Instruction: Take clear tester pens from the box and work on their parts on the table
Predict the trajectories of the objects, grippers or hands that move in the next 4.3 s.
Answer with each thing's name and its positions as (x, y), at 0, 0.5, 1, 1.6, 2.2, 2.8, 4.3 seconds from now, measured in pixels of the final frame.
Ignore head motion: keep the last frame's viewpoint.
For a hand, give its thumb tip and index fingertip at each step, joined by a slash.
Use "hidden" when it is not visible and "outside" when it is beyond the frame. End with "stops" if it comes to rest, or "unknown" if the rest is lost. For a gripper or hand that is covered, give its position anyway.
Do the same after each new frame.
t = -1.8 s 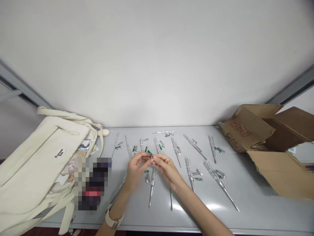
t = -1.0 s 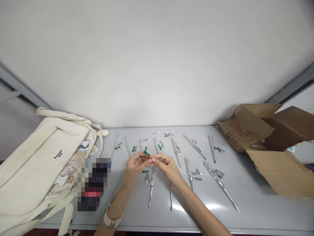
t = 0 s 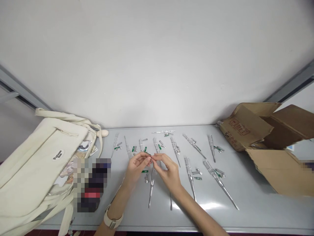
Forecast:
small green circuit board: (150, 155) (147, 157) (147, 157) (146, 157) (145, 157) (144, 158) (148, 164)
left hand: (150, 157)/(150, 157) (146, 154)/(149, 157) (148, 156)/(148, 156) (148, 157)/(148, 156) (148, 157)/(149, 156) (148, 159)/(150, 160) (149, 166)/(149, 164)

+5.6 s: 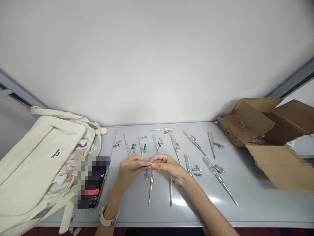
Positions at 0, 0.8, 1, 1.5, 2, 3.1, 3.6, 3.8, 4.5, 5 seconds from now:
small green circuit board: (149, 163) (146, 162) (145, 162) (144, 161) (145, 160) (156, 148) (156, 147) (151, 153) (147, 160) (147, 159)
clear tester pen body: hidden (129, 169) (126, 170) (125, 173) (125, 173) (132, 174) (132, 170) (135, 166) (138, 163) (138, 163)
left hand: (148, 167)/(151, 164) (130, 169)/(131, 163) (127, 174)/(125, 168) (128, 171)/(128, 167) (128, 172)/(128, 168) (136, 171)/(135, 166) (141, 166)/(138, 162) (147, 162)/(145, 158) (147, 161)/(148, 162) (147, 160)/(148, 160)
right hand: (152, 167)/(150, 163) (151, 163)/(151, 160) (150, 162)/(151, 160) (149, 161)/(150, 161) (150, 160)/(151, 159) (159, 150)/(156, 151) (159, 150)/(157, 153) (155, 155)/(153, 158) (151, 161)/(150, 165) (151, 159)/(150, 163)

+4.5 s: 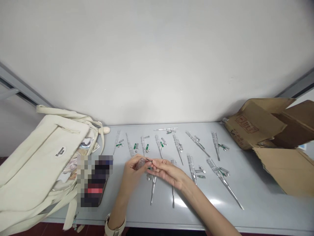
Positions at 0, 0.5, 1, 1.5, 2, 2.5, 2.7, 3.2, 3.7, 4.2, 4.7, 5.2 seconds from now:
small green circuit board: (149, 160) (149, 159) (149, 161) (149, 162) (150, 164) (150, 166) (150, 168) (150, 170) (151, 169) (151, 165) (151, 162) (151, 162)
clear tester pen body: (140, 163) (141, 163) (140, 164) (140, 166) (140, 168) (140, 170) (140, 171) (140, 173) (140, 173) (139, 171) (139, 165) (139, 166)
left hand: (150, 161)/(150, 162) (149, 161)/(151, 161) (150, 162)/(151, 163) (150, 163)/(150, 162) (149, 165)/(150, 164) (149, 167)/(151, 166) (149, 169)/(151, 167) (149, 171)/(151, 168) (149, 172)/(151, 168) (148, 169)/(149, 165) (145, 162)/(147, 161) (144, 163)/(147, 162)
right hand: (154, 162)/(153, 166) (154, 159)/(152, 164) (153, 161)/(151, 165) (154, 162)/(151, 164) (153, 165)/(148, 164) (154, 168)/(148, 166) (154, 169)/(148, 167) (154, 167)/(152, 172) (155, 169)/(150, 167) (155, 167)/(153, 163) (156, 165)/(156, 163) (157, 164)/(155, 163)

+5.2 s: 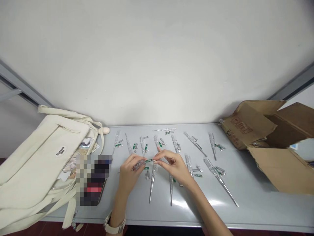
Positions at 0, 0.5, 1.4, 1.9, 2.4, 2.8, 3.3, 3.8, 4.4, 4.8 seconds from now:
small green circuit board: (150, 160) (151, 158) (132, 175) stops
clear tester pen body: (138, 165) (139, 164) (123, 172) (123, 170) (125, 168) (126, 169) (127, 168) (128, 168) (130, 169) (126, 174)
assembled clear tester pen: hidden hidden hidden hidden hidden hidden hidden hidden outside (206, 160)
left hand: (143, 162)/(146, 161) (144, 161)/(146, 161) (127, 167)/(127, 158) (129, 165)/(128, 163) (128, 166)/(127, 164) (128, 165)/(126, 163) (129, 166)/(127, 163) (130, 166)/(128, 162) (131, 163)/(130, 159) (148, 160)/(150, 159)
right hand: (155, 162)/(154, 161) (156, 160)/(156, 159) (139, 173)/(133, 174) (138, 173)/(135, 174) (189, 169)/(184, 166) (270, 137)/(269, 138) unknown

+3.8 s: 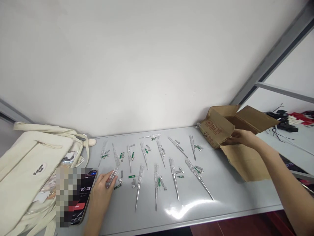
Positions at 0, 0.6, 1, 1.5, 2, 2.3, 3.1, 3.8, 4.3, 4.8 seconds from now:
small green circuit board: (117, 187) (117, 187) (117, 187) (117, 187) (117, 187) (117, 187) (117, 187) (117, 187) (117, 186) (129, 176)
clear tester pen body: (111, 178) (111, 178) (106, 183) (106, 183) (106, 183) (106, 183) (112, 173) (104, 178) (106, 190) (109, 188)
assembled clear tester pen: hidden (259, 147) (179, 161) (161, 154) (173, 148) (203, 154) (215, 164) (208, 165) stops
left hand: (116, 177)/(114, 173) (117, 173)/(116, 169) (133, 168)/(136, 167) (142, 166)/(138, 170) (139, 164)/(137, 170) (129, 163)/(129, 167) (114, 177)/(109, 174) (111, 179)/(108, 175) (118, 188)/(117, 186) (119, 188)/(117, 192)
right hand: (227, 132)/(228, 134) (248, 153)/(243, 152) (178, 159)/(175, 156) (159, 154)/(160, 158) (173, 153)/(173, 154) (206, 161)/(204, 157) (215, 167)/(215, 161) (149, 176)/(142, 175) (121, 184)/(123, 186) (132, 177)/(129, 177)

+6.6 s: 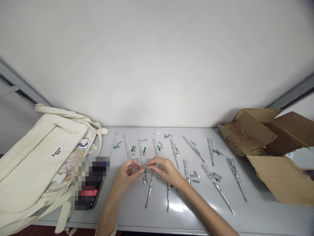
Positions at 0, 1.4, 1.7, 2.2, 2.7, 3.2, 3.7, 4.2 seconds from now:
small green circuit board: (145, 170) (149, 162) (148, 165) (147, 163) stops
right hand: (149, 167)/(146, 167) (155, 163)/(152, 161) (154, 166)/(151, 165) (152, 164)/(149, 162) (152, 164)/(149, 162) (153, 165)/(148, 166) (152, 165)/(148, 164) (152, 164)/(149, 163)

